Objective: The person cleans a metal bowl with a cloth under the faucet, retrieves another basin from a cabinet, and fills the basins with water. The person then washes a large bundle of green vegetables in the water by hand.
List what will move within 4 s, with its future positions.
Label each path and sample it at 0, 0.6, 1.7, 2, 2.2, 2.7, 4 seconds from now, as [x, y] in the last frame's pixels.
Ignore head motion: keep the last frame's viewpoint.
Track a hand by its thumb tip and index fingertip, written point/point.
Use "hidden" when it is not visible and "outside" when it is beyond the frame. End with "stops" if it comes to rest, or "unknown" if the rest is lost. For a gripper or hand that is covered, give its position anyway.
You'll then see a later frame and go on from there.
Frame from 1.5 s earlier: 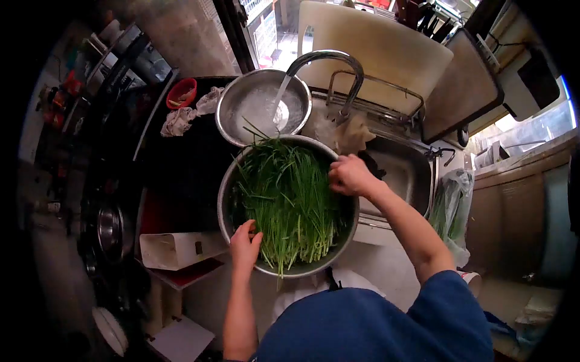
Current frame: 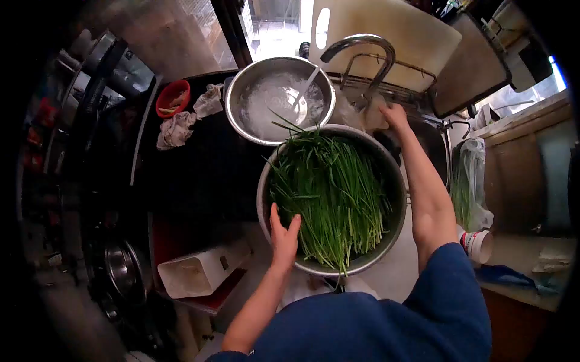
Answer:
bundle of green chives: [330, 197] [329, 197] [357, 171] [391, 147] [413, 154] [415, 160] [248, 91]
left hand: [297, 216]/[275, 204] [306, 192]/[287, 188] [371, 221]/[349, 179] [402, 208]/[381, 150] [423, 209]/[403, 142] [421, 215]/[407, 152] [253, 91]/[259, 93]
right hand: [378, 107]/[383, 108] [354, 185]/[368, 172] [366, 221]/[370, 181] [392, 206]/[399, 162] [406, 204]/[412, 163] [406, 208]/[412, 161] [257, 91]/[262, 60]

